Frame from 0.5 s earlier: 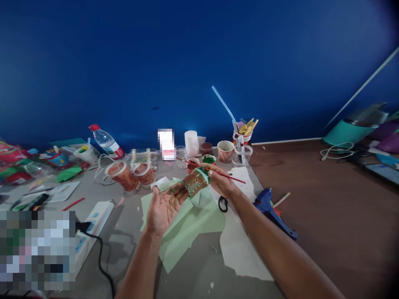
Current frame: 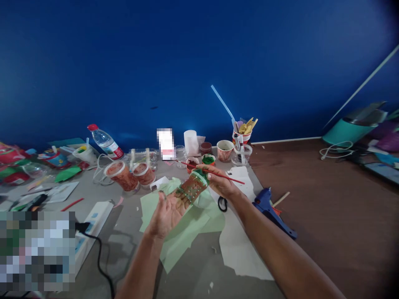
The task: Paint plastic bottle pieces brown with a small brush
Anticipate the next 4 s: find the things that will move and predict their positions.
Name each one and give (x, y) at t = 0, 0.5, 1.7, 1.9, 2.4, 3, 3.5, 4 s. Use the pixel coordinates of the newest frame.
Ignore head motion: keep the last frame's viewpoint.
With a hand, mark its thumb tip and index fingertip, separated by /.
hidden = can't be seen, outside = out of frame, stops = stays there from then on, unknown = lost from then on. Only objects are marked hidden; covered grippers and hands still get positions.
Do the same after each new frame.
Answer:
brown and green painted plastic bottle piece: (193, 188) (177, 178) (169, 178) (169, 178) (164, 177) (170, 178) stops
left hand: (160, 191)/(188, 185) (176, 193)/(181, 180) (188, 195)/(183, 187) (186, 194)/(182, 185) (164, 191)/(172, 187) (183, 196)/(183, 181) (189, 197)/(181, 192) (188, 196)/(182, 185)

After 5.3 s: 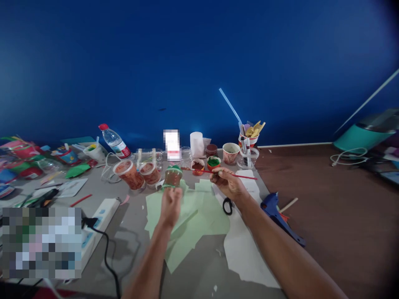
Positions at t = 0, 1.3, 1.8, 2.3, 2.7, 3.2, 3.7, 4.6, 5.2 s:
thin red paintbrush: (218, 173) (223, 175) (223, 175) (234, 172) (233, 172) (231, 169) (227, 162) (226, 156) (237, 164)
right hand: (218, 173)/(215, 172) (215, 176)/(214, 174) (215, 176)/(214, 175) (220, 168)/(218, 166) (216, 169)/(213, 169) (213, 168)/(211, 168) (210, 163)/(206, 164) (215, 157)/(212, 159) (224, 159)/(222, 163)

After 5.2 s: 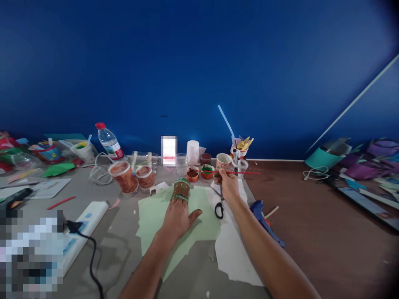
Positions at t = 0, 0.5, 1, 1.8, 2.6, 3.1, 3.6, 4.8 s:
thin red paintbrush: (231, 173) (230, 175) (230, 175) (230, 177) (231, 176) (231, 175) (231, 174) (220, 176)
right hand: (219, 167)/(217, 171) (216, 171)/(215, 172) (216, 171)/(214, 172) (216, 173)/(214, 173) (219, 171)/(216, 174) (222, 170)/(219, 172) (222, 169)/(221, 172) (212, 174)/(211, 178)

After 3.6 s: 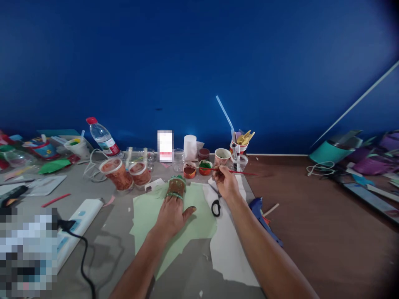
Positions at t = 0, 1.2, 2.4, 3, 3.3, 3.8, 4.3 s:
brown and green painted plastic bottle piece: (177, 187) (173, 185) (169, 182) (165, 182) (168, 182) (169, 181) (172, 185)
thin red paintbrush: (228, 171) (216, 174) stops
left hand: (192, 207)/(183, 205) (190, 203)/(181, 204) (158, 183)/(172, 184) (139, 182)/(160, 177) (150, 182)/(167, 179) (185, 198)/(179, 196) (194, 207)/(179, 202)
right hand: (219, 166)/(218, 169) (207, 172)/(206, 175) (208, 171)/(206, 174) (209, 171)/(207, 173) (206, 173)/(202, 174) (207, 173)/(203, 174) (204, 174)/(200, 176)

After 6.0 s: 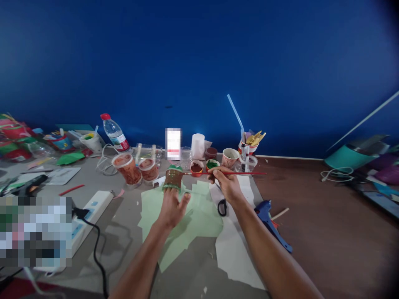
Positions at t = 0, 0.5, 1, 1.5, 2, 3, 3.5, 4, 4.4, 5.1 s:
brown and green painted plastic bottle piece: (174, 178) (175, 177) (173, 178) (169, 176) (169, 176) (169, 177) (170, 178) (171, 178) (172, 178) (192, 188)
left hand: (188, 193)/(185, 190) (164, 180)/(179, 176) (147, 177)/(169, 169) (141, 179)/(159, 166) (142, 180)/(159, 167) (141, 180)/(160, 169) (146, 179)/(165, 169) (149, 179)/(166, 169) (149, 179)/(167, 169) (162, 179)/(186, 177)
right hand: (214, 171)/(210, 172) (214, 171)/(210, 172) (214, 171)/(209, 173) (212, 172)/(209, 173) (215, 171)/(211, 171) (216, 170)/(212, 172) (215, 170)/(212, 171) (213, 171)/(209, 172) (213, 170)/(210, 172) (212, 172)/(205, 165)

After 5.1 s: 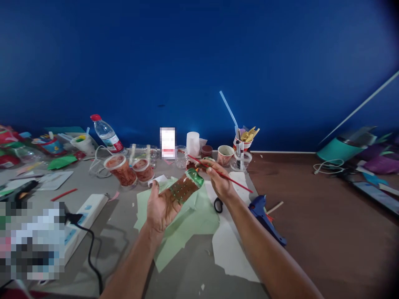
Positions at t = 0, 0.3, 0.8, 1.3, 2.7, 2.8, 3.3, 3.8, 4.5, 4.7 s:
brown and green painted plastic bottle piece: (186, 187) (187, 187) (189, 188) (191, 186) (170, 178) (170, 178) (168, 177) (167, 176) (161, 176) (161, 175)
left hand: (156, 180)/(180, 176) (158, 181)/(180, 177) (159, 181)/(182, 180) (181, 201)/(194, 180) (152, 178)/(167, 171) (156, 178)/(167, 172) (162, 182)/(170, 181) (160, 182)/(168, 178) (138, 179)/(156, 168) (135, 180)/(154, 168)
right hand: (206, 170)/(200, 164) (203, 176)/(197, 165) (200, 177)/(196, 166) (202, 175)/(198, 165) (208, 170)/(205, 169) (206, 171)/(204, 171) (203, 172)/(200, 172) stops

